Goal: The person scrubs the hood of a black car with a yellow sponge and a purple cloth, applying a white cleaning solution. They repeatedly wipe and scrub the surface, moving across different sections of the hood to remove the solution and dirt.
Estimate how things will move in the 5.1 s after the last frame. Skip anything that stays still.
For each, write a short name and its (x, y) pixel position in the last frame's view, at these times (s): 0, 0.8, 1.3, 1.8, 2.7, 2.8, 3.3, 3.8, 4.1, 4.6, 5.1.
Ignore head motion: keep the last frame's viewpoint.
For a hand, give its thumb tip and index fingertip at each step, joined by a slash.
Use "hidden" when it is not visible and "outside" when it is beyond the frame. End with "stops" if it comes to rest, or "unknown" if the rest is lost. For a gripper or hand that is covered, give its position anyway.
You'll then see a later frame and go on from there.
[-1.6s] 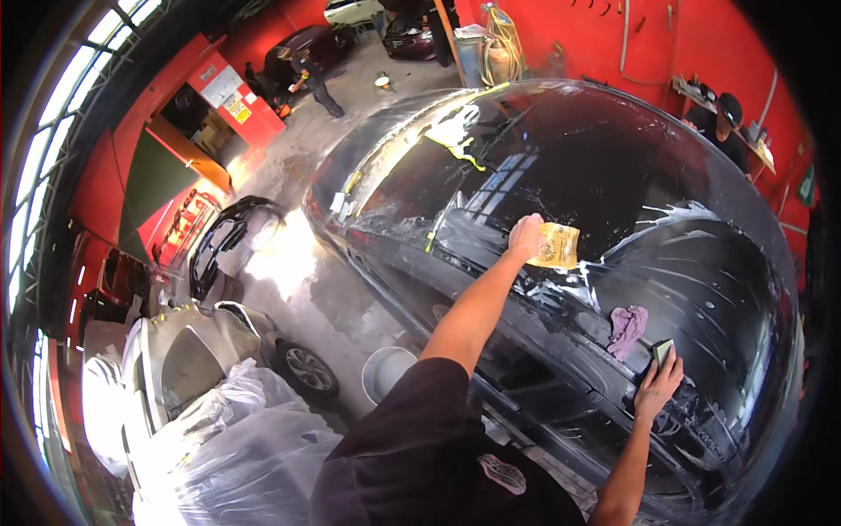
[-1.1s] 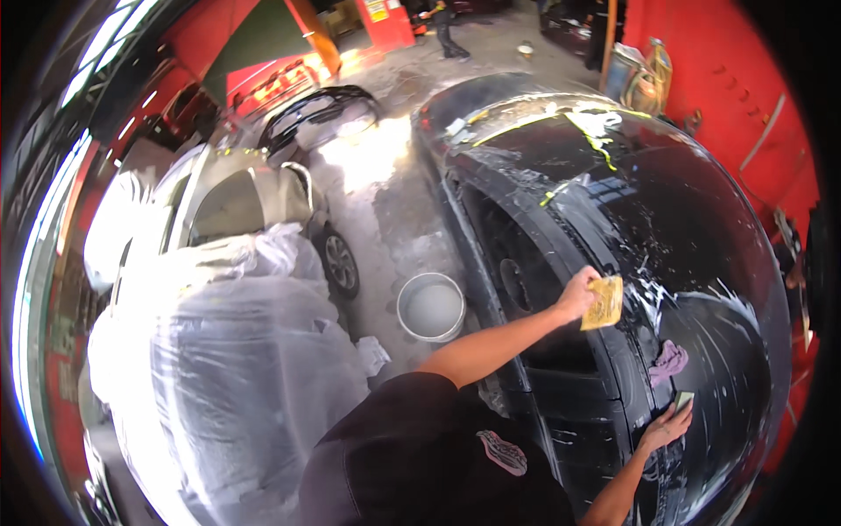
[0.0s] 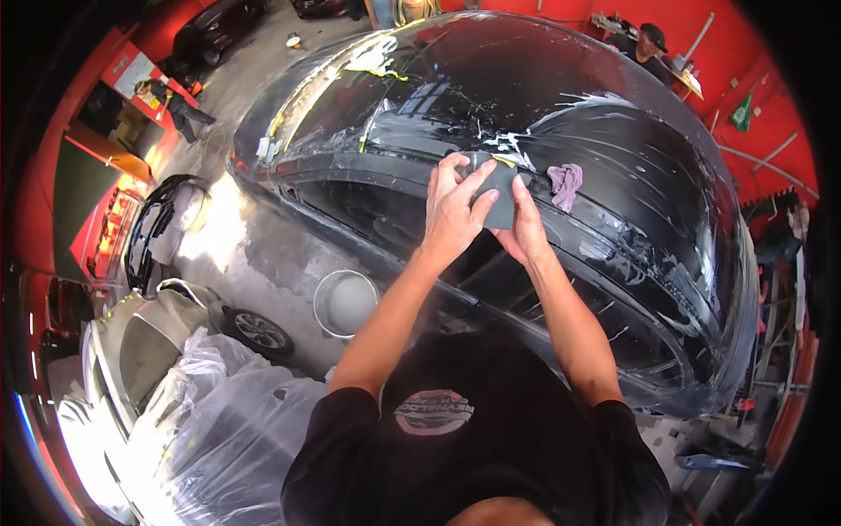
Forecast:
yellow sandpaper sheet: (494, 192) (456, 154) (454, 157) (473, 173) (494, 172) (499, 173) (500, 165) (520, 166) (555, 201) (635, 238) (693, 288)
gray-green sanding block: hidden (456, 173) (451, 179) (468, 188) (479, 183) (484, 183) (488, 175) (503, 176) (546, 204) (639, 244) (696, 295)
purple cloth: (565, 184) (565, 184) (565, 184) (565, 184) (565, 184) (565, 184) (565, 184) (565, 184) (565, 184) (566, 181) (532, 183)
left hand: (485, 195)/(489, 164) (456, 181)/(457, 165) (431, 181)/(436, 159) (463, 209)/(467, 174) (478, 195)/(467, 166) (482, 195)/(472, 166) (481, 190)/(476, 162) (492, 179)/(491, 152) (536, 192)/(535, 163) (571, 210)/(571, 176) (537, 185)/(532, 162)
right hand: (511, 178)/(486, 167) (466, 198)/(471, 155) (455, 202)/(460, 161) (471, 207)/(480, 175) (486, 214)/(492, 178) (493, 211)/(498, 176) (498, 197)/(501, 167) (508, 193)/(518, 165) (568, 204)/(572, 183) (629, 263)/(651, 242) (686, 297)/(703, 294)

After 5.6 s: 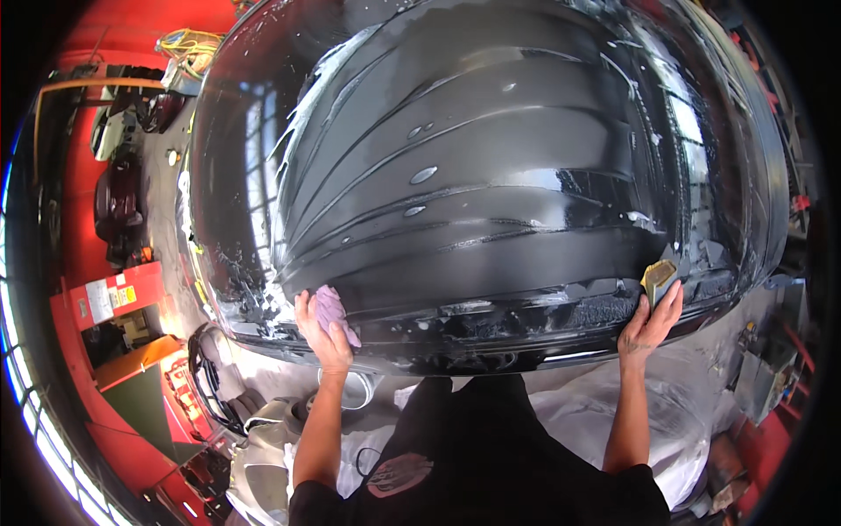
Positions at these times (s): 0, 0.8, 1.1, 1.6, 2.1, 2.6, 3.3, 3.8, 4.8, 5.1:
yellow sandpaper sheet: (657, 277) (663, 264) (472, 263) (391, 249) (401, 251) (414, 253) (314, 285) (279, 296) (295, 291) (254, 300)
gray-green sanding block: (664, 285) (671, 271) (484, 266) (395, 252) hidden hidden hidden (277, 291) (292, 286) (250, 296)
purple cloth: (332, 313) (340, 301) (347, 285) (323, 355) (363, 369) (381, 375) (265, 311) (254, 321) (251, 315) (250, 315)
left hand: (334, 320)/(311, 296) (359, 314)/(329, 292) (358, 304)/(337, 289) (328, 362)/(313, 352) (371, 371)/(367, 370) (381, 374)/(380, 369) (264, 325)/(255, 313) (258, 322)/(245, 316) (253, 316)/(242, 313) (252, 317)/(241, 313)
right hand: (648, 296)/(677, 280) (653, 282)/(682, 268) (489, 283)/(496, 259) (405, 265)/(390, 245) (444, 213)/(437, 164) (423, 269)/(412, 235) (317, 287)/(296, 278) (299, 289)/(267, 296) (311, 287)/(279, 291) (266, 298)/(245, 301)

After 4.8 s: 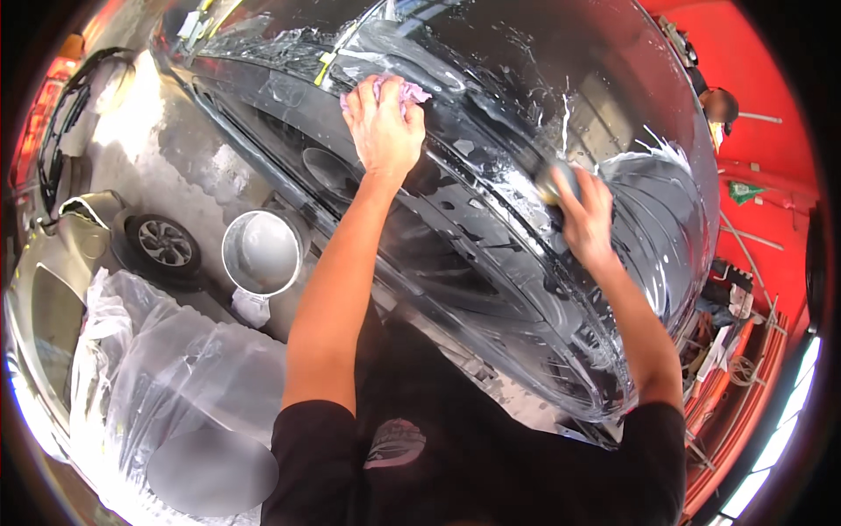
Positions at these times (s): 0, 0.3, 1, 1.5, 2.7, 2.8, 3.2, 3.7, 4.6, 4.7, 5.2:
yellow sandpaper sheet: (553, 185) (480, 112) (447, 84) (451, 88) (529, 158) (551, 183) (452, 91) (407, 51) (384, 31) (424, 62) (455, 80)
gray-green sanding block: (562, 183) (490, 106) (454, 78) (459, 82) (537, 155) (559, 180) (460, 85) (412, 44) (388, 25) (429, 56) (462, 76)
purple cloth: (390, 95) (387, 93) (392, 90) (385, 89) (360, 96) (358, 95) (368, 92) (374, 95) (386, 98) (376, 100) (380, 100)
left hand: (410, 104)/(399, 81) (405, 102)/(395, 79) (408, 99)/(399, 74) (400, 98)/(392, 71) (384, 102)/(374, 75) (380, 102)/(368, 75) (388, 101)/(373, 74) (397, 108)/(388, 81) (415, 115)/(406, 89) stops
right hand: (564, 202)/(553, 169) (493, 131)/(477, 98) (476, 109)/(452, 80) (476, 108)/(454, 79) (531, 155)/(513, 123) (545, 178)/(530, 146) (484, 114)/(448, 80) (443, 73)/(406, 47) (410, 43)/(375, 21) (456, 80)/(415, 53) (481, 97)/(444, 67)

